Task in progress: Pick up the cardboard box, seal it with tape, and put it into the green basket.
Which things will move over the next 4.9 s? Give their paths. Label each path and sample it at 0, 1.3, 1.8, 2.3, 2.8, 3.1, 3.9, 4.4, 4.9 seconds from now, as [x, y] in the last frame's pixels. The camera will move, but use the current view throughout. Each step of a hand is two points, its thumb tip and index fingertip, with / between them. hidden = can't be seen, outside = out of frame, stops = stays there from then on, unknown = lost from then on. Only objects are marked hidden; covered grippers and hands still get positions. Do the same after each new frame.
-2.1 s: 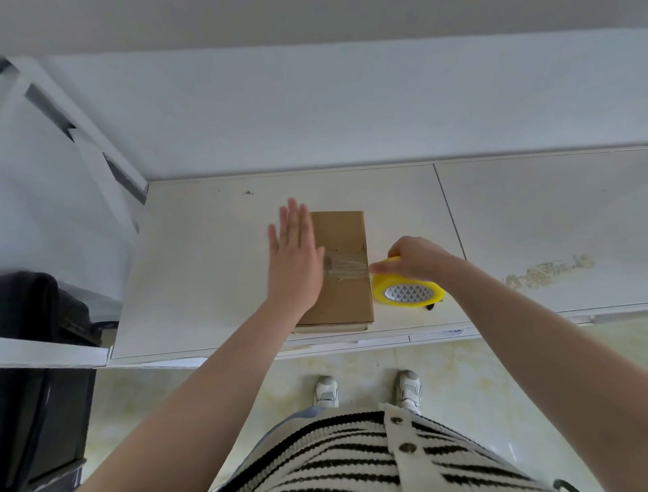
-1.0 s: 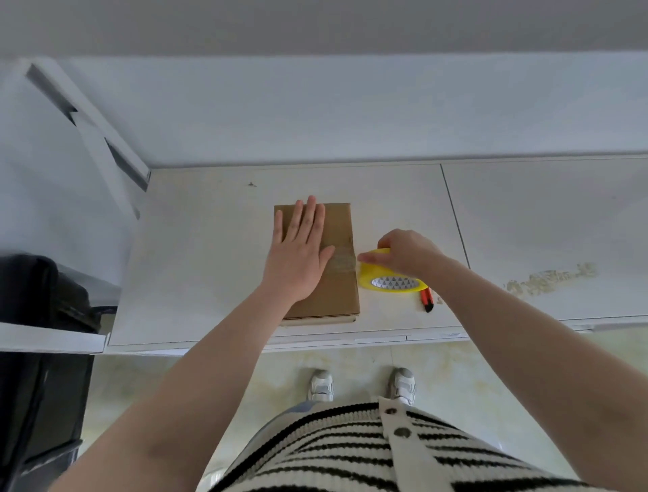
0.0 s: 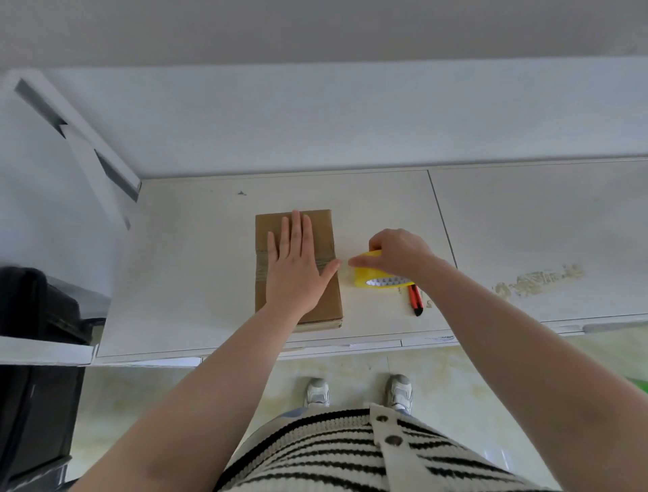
yellow tape roll: [385, 272] [381, 269] [381, 269] [381, 269] [381, 269] [381, 269] [381, 269] [386, 273] [403, 282]
red utility knife: [414, 295] [359, 257] [383, 287] [399, 245] [438, 279] [436, 280] [445, 300] stops
left hand: [337, 258]/[301, 216] [333, 255]/[299, 215] [333, 256]/[299, 215] [332, 256]/[299, 216] [332, 257]/[299, 215] [331, 257]/[299, 216] [331, 256]/[299, 216] [331, 258]/[299, 217] [393, 260]/[382, 244]
right hand: [348, 258]/[381, 262] [354, 245]/[359, 255] [364, 271]/[374, 285] [396, 230]/[394, 247] [430, 264]/[436, 280] [425, 257]/[436, 262] [414, 239]/[417, 235] [353, 264]/[351, 268] [403, 256]/[395, 252]

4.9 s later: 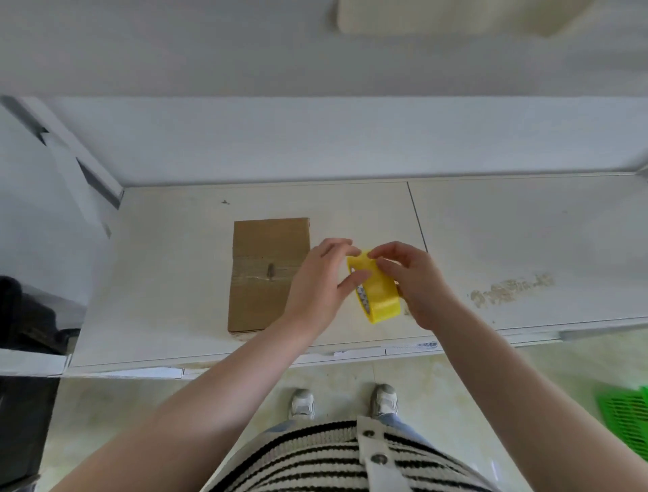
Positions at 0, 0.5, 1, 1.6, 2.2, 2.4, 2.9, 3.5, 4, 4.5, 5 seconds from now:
yellow tape roll: [375, 288] [370, 275] [376, 271] [374, 270] [372, 273] [377, 272] [366, 258] [394, 259] [375, 258] [384, 265] [391, 267]
red utility knife: [419, 307] [419, 307] [419, 307] [419, 307] [419, 307] [419, 307] [419, 307] [419, 307] [415, 278] [432, 272] [434, 277]
left hand: [366, 268]/[357, 252] [369, 254]/[363, 255] [375, 252]/[371, 234] [363, 247]/[363, 245] [372, 236]/[361, 242] [367, 236]/[359, 245] [351, 224]/[329, 225] [368, 240]/[363, 238] [348, 249]/[342, 246] [360, 262]/[354, 264] [373, 261]/[356, 268]
right hand: [377, 264]/[368, 260] [374, 259]/[371, 244] [381, 241]/[384, 242] [375, 243]/[375, 244] [379, 235]/[372, 238] [371, 234]/[378, 228] [374, 245]/[369, 243] [415, 251]/[419, 242] [415, 284]/[416, 279] [438, 280]/[439, 277] [446, 272]/[445, 272]

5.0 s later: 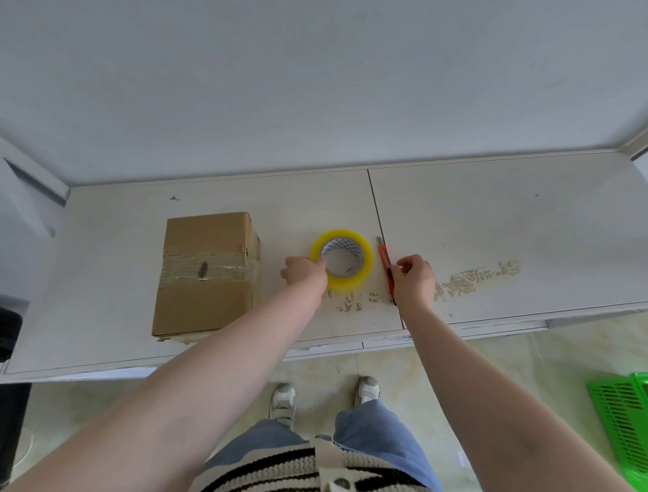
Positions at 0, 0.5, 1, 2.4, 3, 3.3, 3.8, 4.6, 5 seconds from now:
brown cardboard box: [207, 276] [209, 276] [217, 273] [249, 277] [226, 278] [279, 261] [558, 338] outside outside
left hand: [320, 255]/[304, 263] [183, 249]/[156, 239] [191, 259]/[178, 272] [205, 248]/[226, 258] [207, 251]/[226, 259] [228, 231]/[279, 246] [594, 314]/[562, 298] outside outside
right hand: [399, 264]/[399, 264] [248, 244]/[250, 253] [239, 267]/[237, 278] [227, 247]/[280, 228] [237, 245]/[236, 248] [294, 253]/[289, 264] [609, 355]/[578, 352] outside outside

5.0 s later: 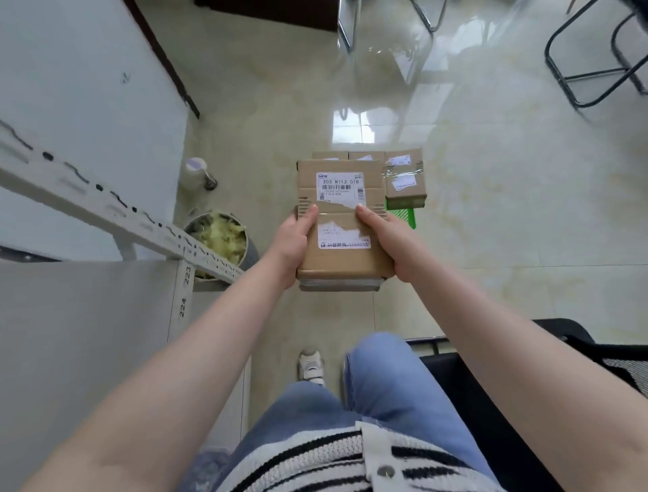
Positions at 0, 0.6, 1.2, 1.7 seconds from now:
brown cardboard box: [342, 223] [355, 139] [349, 163] [349, 165]
left hand: [315, 208]/[322, 211] [342, 127]/[336, 131] [338, 157]/[335, 159] [338, 160]/[333, 161]
right hand: [354, 205]/[351, 214] [364, 125]/[377, 135] [356, 155]/[364, 161] [356, 158]/[362, 161]

